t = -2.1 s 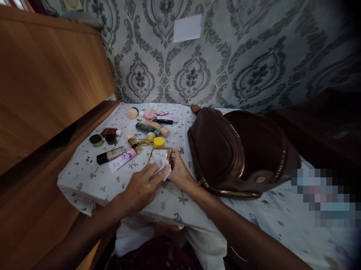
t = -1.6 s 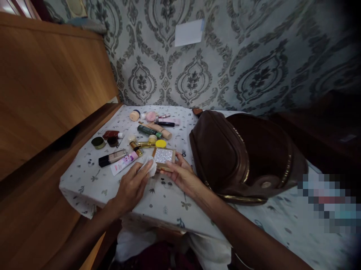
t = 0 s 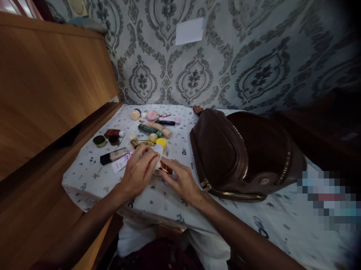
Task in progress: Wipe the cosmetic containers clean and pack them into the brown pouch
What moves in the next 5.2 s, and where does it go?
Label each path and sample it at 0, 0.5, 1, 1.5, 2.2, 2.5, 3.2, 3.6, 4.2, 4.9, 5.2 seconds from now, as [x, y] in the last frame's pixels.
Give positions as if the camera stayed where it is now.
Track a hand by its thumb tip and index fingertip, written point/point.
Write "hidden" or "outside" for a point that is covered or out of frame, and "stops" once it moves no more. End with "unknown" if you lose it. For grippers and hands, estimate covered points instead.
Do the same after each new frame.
square gold compact with glittery lid: [163, 167] [159, 165] [159, 167] [155, 162] [157, 165] [158, 166] [159, 163] [156, 166] [153, 169] [151, 169] [154, 171]
white wipe: [157, 154] [151, 157] [153, 152] [142, 163] [167, 156] [153, 160] [143, 163] [141, 166] [138, 171] [132, 173] [157, 165]
left hand: [157, 156]/[160, 160] [153, 157]/[155, 157] [153, 160]/[156, 158] [144, 152]/[145, 158] [167, 166]/[165, 167] [154, 155]/[153, 157] [146, 151]/[148, 152] [168, 167]/[165, 168] [142, 159]/[142, 164] [129, 180]/[138, 177] [153, 166]/[159, 165]
right hand: [160, 171]/[155, 161] [159, 172]/[163, 173] [159, 173]/[159, 173] [162, 170]/[162, 169] [162, 174]/[159, 172] [161, 173]/[160, 172] [162, 170]/[159, 162] [165, 173]/[160, 169] [165, 175]/[153, 164] [156, 180]/[160, 151] [157, 182]/[164, 147]

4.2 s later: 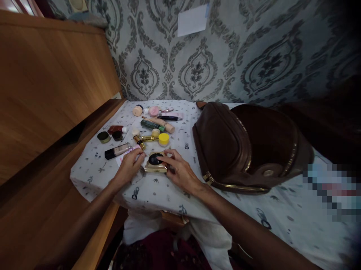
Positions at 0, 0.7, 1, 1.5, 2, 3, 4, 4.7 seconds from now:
white wipe: [141, 165] [136, 167] [160, 159] [157, 149] [145, 161] [165, 154] [148, 164] [164, 162]
left hand: [145, 153]/[146, 158] [133, 174]/[142, 171] [156, 160]/[161, 158] [153, 151]/[157, 154] [144, 160]/[149, 159] [161, 157]/[165, 160] [143, 175]/[153, 169] [158, 171]/[167, 169]
right hand: [168, 169]/[156, 158] [159, 174]/[162, 146] [160, 175]/[167, 141] stops

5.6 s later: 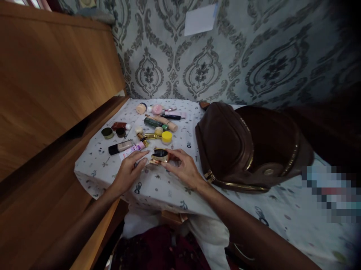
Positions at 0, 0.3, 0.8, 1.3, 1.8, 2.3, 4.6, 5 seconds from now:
square gold compact with glittery lid: [160, 156] [162, 152] [170, 138] [170, 145] [168, 144] [219, 108] hidden hidden
white wipe: [142, 160] [154, 144] [184, 144] [157, 135] [160, 125] [206, 80] [154, 151] [156, 151]
left hand: [147, 158]/[150, 151] [152, 151]/[157, 139] [174, 158]/[185, 145] [159, 136]/[163, 141] [169, 129]/[161, 134] [219, 81]/[202, 98] [160, 154]/[158, 150] [160, 153]/[158, 151]
right hand: [162, 163]/[163, 150] [169, 152]/[166, 150] [182, 143]/[175, 149] [182, 141]/[169, 154] [156, 170]/[170, 132] [223, 121]/[221, 112] [245, 129]/[241, 128] [244, 145]/[241, 142]

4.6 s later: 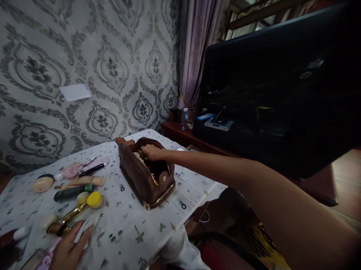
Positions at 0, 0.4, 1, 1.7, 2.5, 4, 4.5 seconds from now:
white wipe: [83, 231] [85, 230] [86, 230] [85, 230] [90, 224] outside hidden
left hand: [92, 229]/[90, 224] [92, 229]/[90, 225] [90, 231]/[89, 225] [88, 232]/[86, 227] [93, 223]/[95, 224] outside [13, 225]/[5, 235]
right hand: [145, 156]/[144, 155] [149, 168]/[147, 165] [151, 171]/[147, 170] [156, 138]/[153, 142] [151, 246]/[142, 244] [94, 213]/[95, 212] [94, 215]/[94, 215]

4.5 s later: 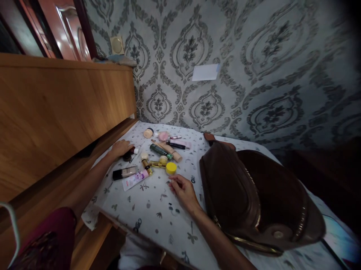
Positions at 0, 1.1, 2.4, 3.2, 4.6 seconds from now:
white wipe: hidden [161, 184] [157, 188] [151, 192] [156, 190]
red-brown tube with white cap: [130, 151] [168, 186] [166, 191] [164, 193] [167, 192]
left hand: [134, 145]/[130, 146] [171, 193]/[166, 183] [160, 180]/[158, 185] [156, 178]/[151, 188] [155, 197]/[161, 183]
right hand: [169, 180]/[168, 179] [172, 189]/[172, 184] [172, 197]/[173, 190] [171, 196]/[174, 193] [174, 196]/[173, 190]

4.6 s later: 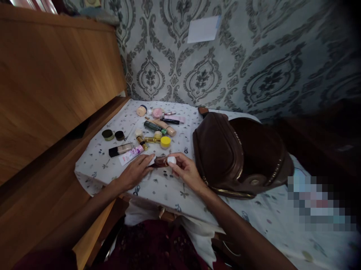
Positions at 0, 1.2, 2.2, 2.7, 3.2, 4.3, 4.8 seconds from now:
white wipe: [152, 160] [168, 163] [160, 156] [165, 156] [161, 159] [164, 158] [168, 177]
red-brown tube with white cap: [162, 161] [173, 160] [168, 157] [169, 156] [169, 158] [169, 162] [189, 176]
left hand: [152, 167]/[157, 154] [168, 162]/[169, 150] [163, 161]/[162, 149] [169, 162]/[167, 152] [165, 167]/[160, 158] [163, 157]/[165, 151] [175, 160]/[178, 166]
right hand: [168, 162]/[168, 158] [172, 158]/[176, 162] [173, 160]/[171, 154] [165, 156]/[171, 159] [172, 156]/[171, 153] [159, 169]/[164, 158] [168, 184]/[179, 162]

